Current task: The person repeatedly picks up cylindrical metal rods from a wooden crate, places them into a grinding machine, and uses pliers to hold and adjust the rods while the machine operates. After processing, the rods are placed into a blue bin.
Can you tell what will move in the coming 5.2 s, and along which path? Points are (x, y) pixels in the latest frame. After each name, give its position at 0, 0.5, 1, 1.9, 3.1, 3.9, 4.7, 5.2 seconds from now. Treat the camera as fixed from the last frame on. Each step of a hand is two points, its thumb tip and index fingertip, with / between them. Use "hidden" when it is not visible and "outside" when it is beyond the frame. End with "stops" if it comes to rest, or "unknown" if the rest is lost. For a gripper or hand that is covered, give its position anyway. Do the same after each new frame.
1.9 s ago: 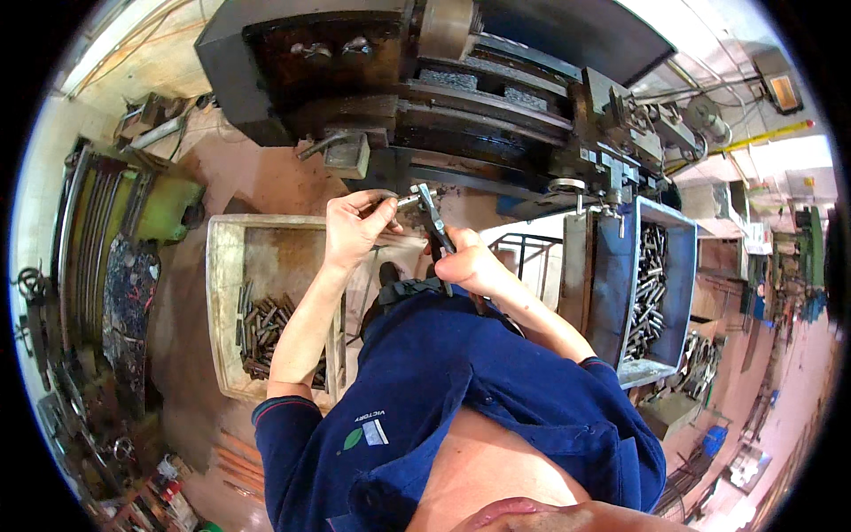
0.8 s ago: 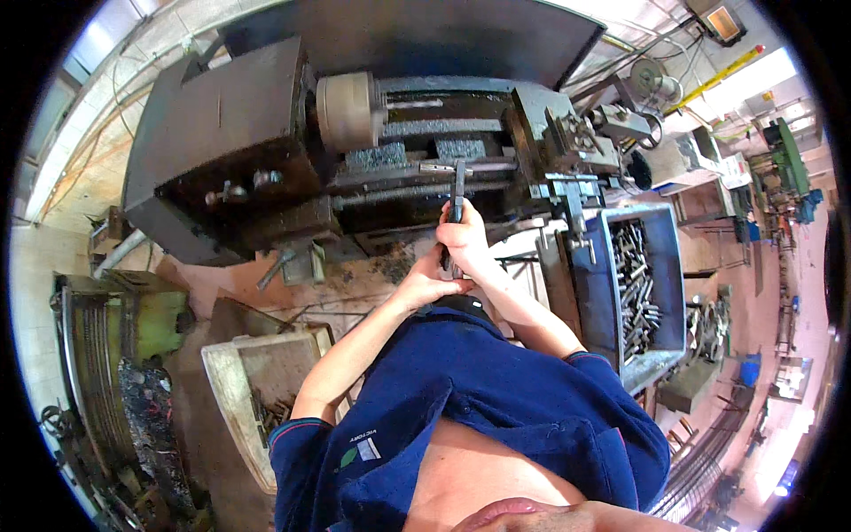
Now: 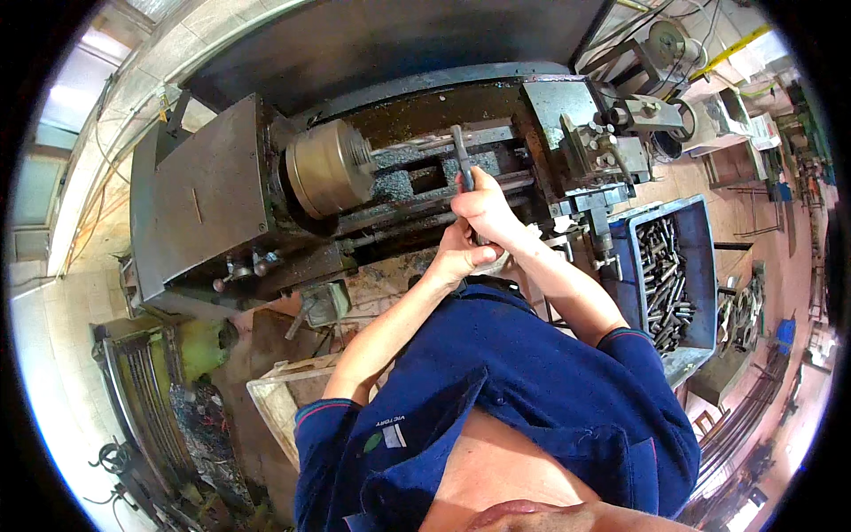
pliers with red and black handles: (467, 177) (465, 176) (450, 176) (431, 179) (423, 176) (514, 193) (596, 285) (665, 282)
cylindrical metal rod: (440, 140) (438, 137) (423, 140) (402, 146) (396, 144) (518, 144) hidden hidden
left hand: (498, 253)/(492, 219) (489, 257)/(489, 221) (479, 261)/(476, 225) (473, 260)/(471, 229) (469, 253)/(464, 234) (505, 271)/(497, 228) (554, 327)/(555, 282) (478, 318)/(472, 300)
right hand: (460, 199)/(462, 186) (455, 200)/(457, 185) (438, 204)/(443, 190) (427, 207)/(433, 195) (423, 203)/(426, 191) (499, 215)/(498, 193) (597, 287)/(588, 274) (685, 287)/(661, 266)

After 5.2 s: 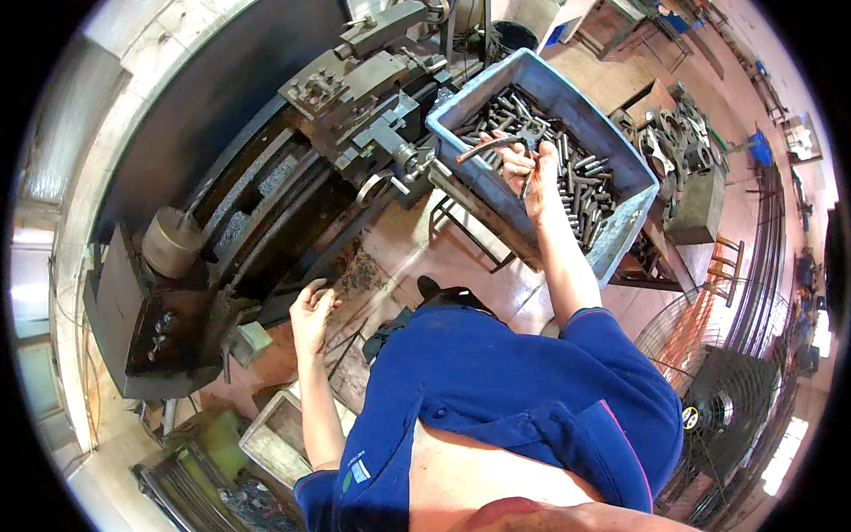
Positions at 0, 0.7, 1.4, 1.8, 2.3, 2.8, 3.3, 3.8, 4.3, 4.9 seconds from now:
pliers with red and black handles: (512, 146) (323, 321) (313, 334) (328, 334) (339, 332) (346, 334) (335, 349) (301, 379) (314, 345) (317, 284)
cylindrical metal rod: hidden hidden hidden hidden hidden (318, 441) (311, 438) (266, 394) (285, 353) (283, 263)
left hand: (331, 292)/(325, 280) (291, 469)/(287, 465) (323, 458)/(320, 458) (325, 457)/(325, 461) (324, 451)/(327, 458) (324, 448)/(321, 447) (315, 443)/(316, 444) (267, 409)/(280, 408) (277, 367)/(288, 367) (366, 347)/(349, 317)
right hand: (538, 135)/(495, 135) (314, 303)/(305, 312) (297, 327)/(303, 329) (313, 323)/(317, 328) (324, 322)/(327, 326) (331, 324)/(337, 329) (328, 347)/(329, 348) (327, 395)/(321, 385) (334, 371)/(332, 354) (314, 307)/(313, 300)

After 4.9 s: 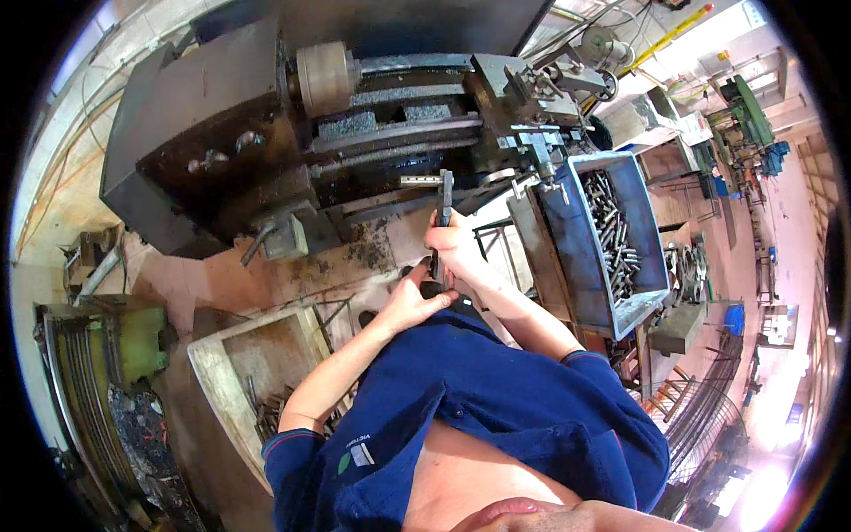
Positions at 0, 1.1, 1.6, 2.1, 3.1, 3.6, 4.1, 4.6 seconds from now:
pliers with red and black handles: (443, 217) (444, 100) (412, 107) (421, 107) (421, 107) (416, 105) (401, 101) (408, 101)
cylindrical metal rod: (423, 180) (422, 75) (387, 80) (400, 81) (396, 83) (391, 80) (380, 75) (380, 75)
left hand: (454, 297)/(439, 265) (473, 155)/(461, 142) (443, 165)/(437, 149) (447, 173)/(441, 155) (450, 173)/(445, 154) (443, 168)/(438, 151) (440, 159)/(432, 150) (442, 158)/(434, 149)
right hand: (430, 235)/(431, 228) (435, 121)/(433, 112) (405, 127)/(408, 116) (410, 126)/(412, 119) (411, 127)/(413, 120) (405, 126)/(410, 120) (398, 121)/(400, 117) (403, 118)/(403, 113)

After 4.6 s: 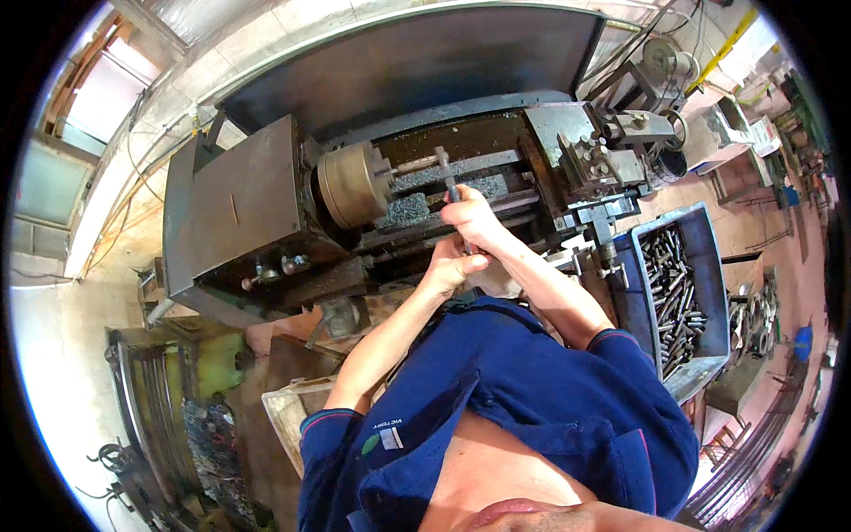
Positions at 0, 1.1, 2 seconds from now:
pliers with red and black handles: (453, 192) (616, 305) (579, 315)
left hand: (489, 262)/(485, 241) (569, 347)/(576, 295) (340, 412)/(335, 410)
right hand: (449, 211)/(450, 203) (608, 307)/(605, 296) (602, 312)/(564, 285)

